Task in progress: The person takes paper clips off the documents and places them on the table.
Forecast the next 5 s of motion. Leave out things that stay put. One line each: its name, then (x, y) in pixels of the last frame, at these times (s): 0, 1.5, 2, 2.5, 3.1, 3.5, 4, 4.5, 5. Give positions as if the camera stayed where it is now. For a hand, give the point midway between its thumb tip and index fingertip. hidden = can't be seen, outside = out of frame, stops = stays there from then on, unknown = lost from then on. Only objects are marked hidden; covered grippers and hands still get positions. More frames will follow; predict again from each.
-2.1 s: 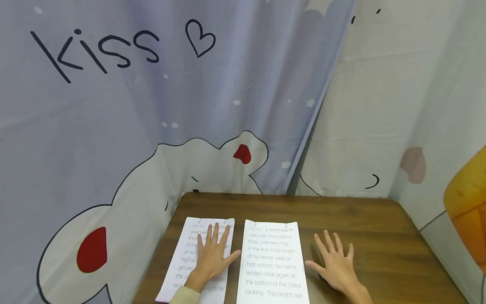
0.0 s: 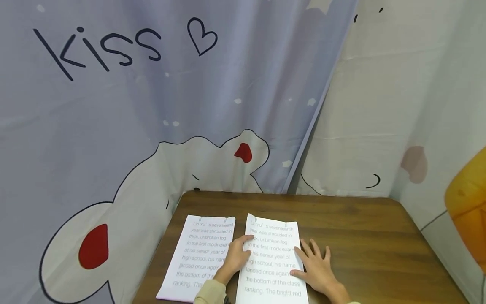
green paper clip: (286, 225) (298, 223) (299, 223) (300, 219) (313, 228) (316, 234) (313, 239) stops
right hand: (288, 258) (290, 220) (292, 221) (294, 216) (309, 223) (311, 232) (309, 237) (309, 239) (308, 227)

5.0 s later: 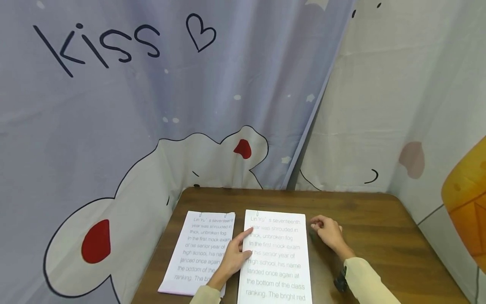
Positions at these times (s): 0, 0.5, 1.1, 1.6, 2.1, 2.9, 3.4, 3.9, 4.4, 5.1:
white printed document: (275, 257) (279, 257) (280, 258) (282, 256) (284, 258) (285, 260) (282, 258) (275, 257) stops
green paper clip: (257, 214) (257, 214) (257, 214) (263, 213) (265, 214) (269, 214) (277, 208) (296, 206) (311, 213) (317, 230)
left hand: (249, 239) (252, 238) (254, 239) (255, 238) (257, 239) (259, 242) (256, 240) (250, 237) stops
right hand: (307, 222) (290, 205) (266, 211) (261, 212) (262, 214) (266, 211) (273, 205) (291, 205) (306, 212) (313, 229)

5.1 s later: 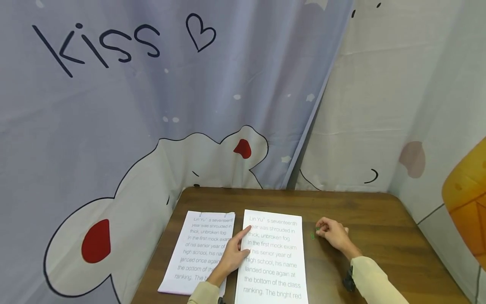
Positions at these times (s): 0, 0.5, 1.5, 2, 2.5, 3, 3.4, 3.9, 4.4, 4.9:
white printed document: (272, 258) (275, 256) (272, 266) (272, 272) (273, 260) stops
left hand: (247, 237) (248, 237) (247, 241) (244, 240) (228, 232) (203, 231) (189, 234) (189, 233) (187, 233) (185, 231)

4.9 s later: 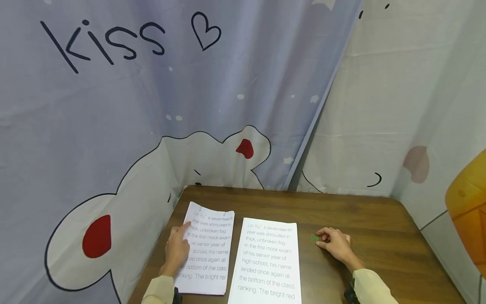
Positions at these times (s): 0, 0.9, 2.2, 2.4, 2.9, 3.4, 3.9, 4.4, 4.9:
lavender-white printed document: (204, 248) (199, 239) (252, 250) (257, 251) (269, 253) stops
blue paper clip: (224, 215) (224, 215) (224, 215) (224, 215) (224, 215) (296, 212) (295, 212) (298, 212) (306, 209)
left hand: (185, 229) (178, 218) (229, 226) (234, 227) (243, 230) stops
right hand: (312, 238) (313, 238) (312, 233) (312, 224) (306, 201) (293, 209) (292, 210) (295, 208) (303, 205)

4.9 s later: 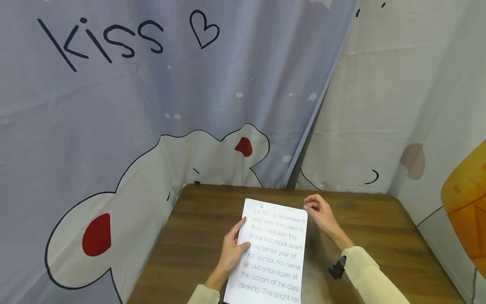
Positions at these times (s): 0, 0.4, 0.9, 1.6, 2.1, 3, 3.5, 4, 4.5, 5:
lavender-white printed document: (270, 253) (269, 252) (268, 252) (269, 252) (269, 253) (275, 254) (279, 253) (283, 252) stops
blue paper clip: (305, 204) (310, 211) (317, 222) (320, 231) (321, 231) hidden hidden hidden hidden hidden
blue paper clip: (261, 204) (261, 204) (261, 204) (261, 204) (261, 204) (261, 204) (261, 204) (261, 204) (275, 196) (276, 195)
left hand: (245, 229) (244, 229) (243, 229) (243, 230) (243, 230) (250, 231) (254, 231) (256, 229) stops
right hand: (301, 203) (306, 209) (312, 221) (315, 230) (316, 231) (308, 203) (296, 190) (276, 198) (266, 202) (269, 202)

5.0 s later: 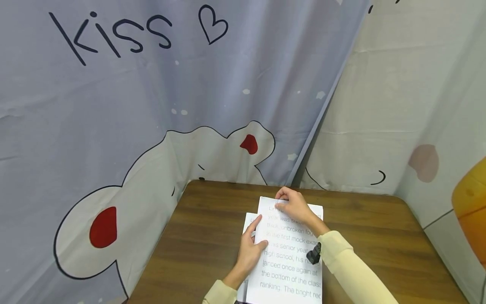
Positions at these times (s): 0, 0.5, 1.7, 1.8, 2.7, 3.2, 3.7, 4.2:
lavender-white printed document: (287, 251) (288, 251) (287, 252) (285, 253) (276, 249) (273, 247) (270, 246) (268, 248)
blue paper clip: (276, 202) (278, 202) (282, 198) (284, 197) (306, 199) (320, 207) (330, 219) (331, 230)
left hand: (261, 227) (263, 227) (263, 229) (262, 230) (252, 227) (249, 224) (246, 223) (244, 225)
right hand: (273, 201) (274, 201) (278, 195) (279, 195) (301, 199) (314, 206) (324, 218) (326, 228)

